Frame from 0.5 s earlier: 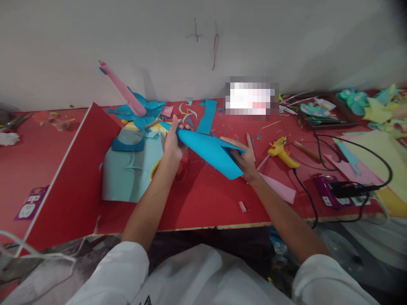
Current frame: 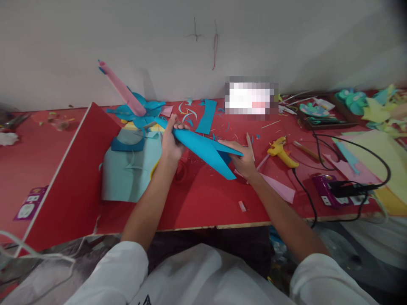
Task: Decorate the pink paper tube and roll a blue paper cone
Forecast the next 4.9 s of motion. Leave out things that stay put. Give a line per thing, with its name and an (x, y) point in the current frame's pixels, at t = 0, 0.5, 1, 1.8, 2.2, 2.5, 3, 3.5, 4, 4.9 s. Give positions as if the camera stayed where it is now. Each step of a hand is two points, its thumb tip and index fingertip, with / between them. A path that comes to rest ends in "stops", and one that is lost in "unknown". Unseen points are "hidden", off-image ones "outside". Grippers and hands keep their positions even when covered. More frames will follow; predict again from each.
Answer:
blue paper cone: (203, 148) (204, 148) (204, 148) (203, 148) (201, 149) (202, 148) (203, 155) (207, 156) (217, 151) (211, 157)
left hand: (175, 111)/(174, 119) (173, 110)/(176, 118) (172, 112)/(176, 118) (175, 112)/(179, 120) (175, 112)/(177, 120) (177, 114)/(178, 123) (187, 116)/(188, 122) (211, 113)/(208, 121) (212, 111)/(206, 120) (221, 115)/(215, 118)
right hand: (226, 149)/(217, 144) (228, 147)/(219, 143) (227, 147)/(218, 144) (227, 151)/(215, 145) (227, 153)/(214, 145) (225, 155)/(212, 146) (229, 140)/(217, 146) (198, 147)/(199, 147) (213, 141)/(212, 143) (209, 146)/(204, 151)

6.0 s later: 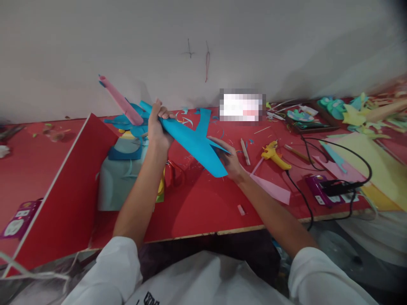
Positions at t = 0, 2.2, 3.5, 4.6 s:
left hand: (159, 97)/(157, 107) (139, 88)/(145, 96) (168, 99)/(166, 110) (162, 100)/(159, 109)
right hand: (216, 149)/(210, 141) (220, 146)/(213, 143) (220, 156)/(212, 145) (219, 157)/(211, 144)

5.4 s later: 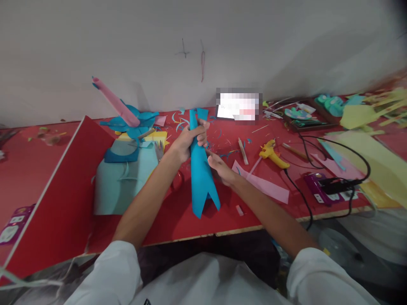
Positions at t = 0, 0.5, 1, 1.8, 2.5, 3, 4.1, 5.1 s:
blue paper cone: (200, 168) (204, 172) (207, 172) (209, 170) (207, 167) (197, 166) (199, 174) (200, 176)
yellow hot glue gun: (269, 152) (269, 152) (269, 152) (269, 152) (269, 152) (269, 152) (251, 128) (223, 142)
left hand: (214, 125)/(205, 128) (219, 130)/(211, 130) (220, 137)/(216, 125) (220, 140)/(218, 130) (221, 138)/(215, 125) (207, 137)/(202, 128) (210, 149)/(207, 142) (212, 149)/(208, 147)
right hand: (206, 157)/(195, 152) (199, 160)/(196, 158) (202, 155)/(200, 161) (205, 151)/(202, 157) (215, 142)/(198, 151) (234, 142)/(233, 149) (244, 130)/(237, 134) (218, 145)/(218, 156)

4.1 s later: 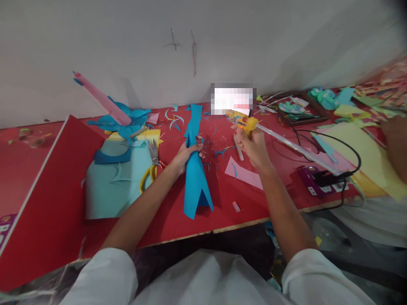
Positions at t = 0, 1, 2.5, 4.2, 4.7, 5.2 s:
yellow hot glue gun: (245, 124) (217, 139) stops
right hand: (238, 127)/(232, 130) (212, 142)/(213, 153) (214, 144)/(220, 154) (216, 144)/(218, 154) (213, 144)/(218, 149) (215, 144)/(219, 153)

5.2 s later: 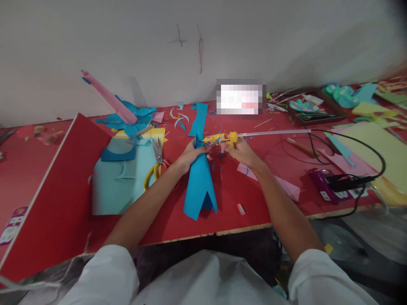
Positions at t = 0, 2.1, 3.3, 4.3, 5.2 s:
blue paper cone: (200, 173) (198, 172) (197, 168) (211, 156) (213, 155)
yellow hot glue gun: (226, 139) (269, 146) stops
left hand: (214, 147)/(207, 143) (210, 147)/(208, 139) (200, 131)/(198, 130) (215, 139)/(211, 125) (213, 137)/(213, 127)
right hand: (220, 143)/(224, 153) (273, 152)/(278, 149) (204, 151)/(184, 165) (207, 144)/(204, 145) (209, 144)/(207, 144)

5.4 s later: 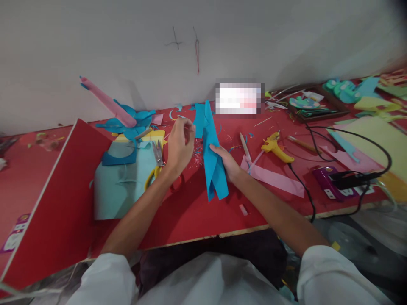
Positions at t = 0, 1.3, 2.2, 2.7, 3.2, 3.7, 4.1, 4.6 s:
blue paper cone: (213, 156) (207, 161) (204, 159) stops
left hand: (198, 128)/(197, 127) (199, 127)/(198, 125) (196, 126)/(194, 124) (181, 116)/(174, 134) (188, 132)/(196, 129) (186, 121)/(186, 129) (192, 123)/(191, 120) (194, 129)/(193, 116)
right hand: (208, 144)/(206, 147) (207, 148)/(196, 155) (201, 154)/(199, 139) (204, 151)/(200, 142) (204, 151)/(201, 141) (204, 153)/(198, 144) (203, 156)/(198, 150) (202, 156)/(198, 142)

